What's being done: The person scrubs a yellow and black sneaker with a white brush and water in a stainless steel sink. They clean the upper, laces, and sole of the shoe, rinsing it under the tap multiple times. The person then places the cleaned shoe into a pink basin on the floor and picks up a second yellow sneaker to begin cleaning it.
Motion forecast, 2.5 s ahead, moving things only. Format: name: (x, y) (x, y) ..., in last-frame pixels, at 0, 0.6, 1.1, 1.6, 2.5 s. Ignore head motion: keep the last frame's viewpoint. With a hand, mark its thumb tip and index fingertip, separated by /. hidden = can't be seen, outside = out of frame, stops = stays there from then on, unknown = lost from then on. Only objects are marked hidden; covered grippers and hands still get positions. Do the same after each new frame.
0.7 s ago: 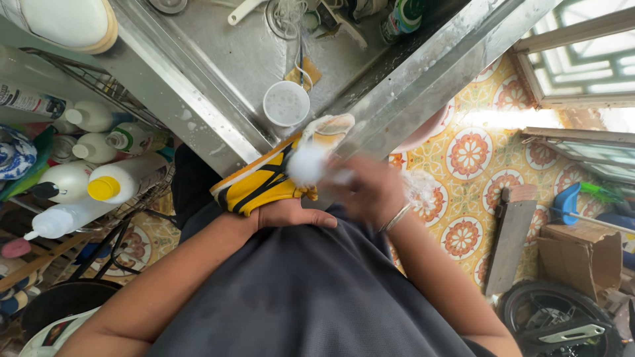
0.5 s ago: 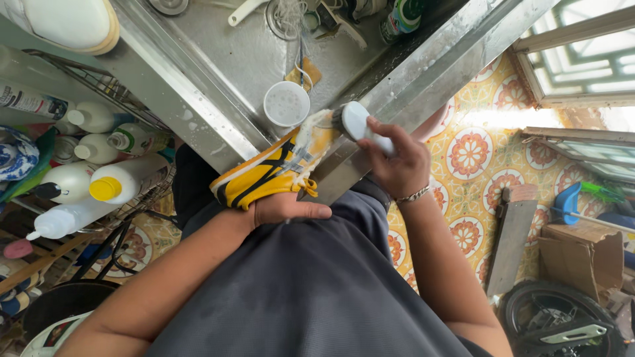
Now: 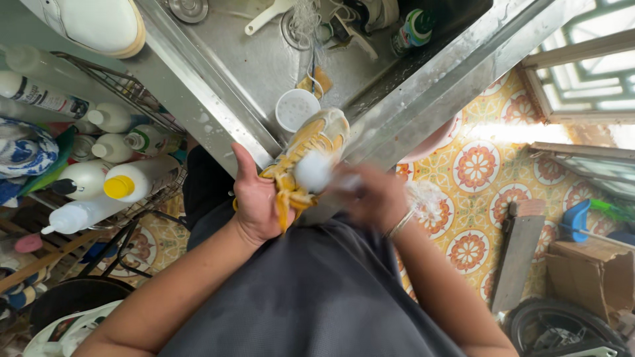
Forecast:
yellow and black sneaker: (301, 162) (301, 163) (304, 162) (298, 167) (272, 161)
white scrub brush: (323, 175) (330, 167) (320, 181) (355, 151) (324, 154)
left hand: (232, 146)/(316, 149) (238, 143)/(318, 144) (247, 143)/(316, 148) (231, 136)/(312, 144) (203, 111)/(292, 126)
right hand: (340, 178)/(344, 160) (341, 174)/(344, 161) (339, 180)/(350, 160) (350, 175)/(357, 158) (332, 168)/(337, 153)

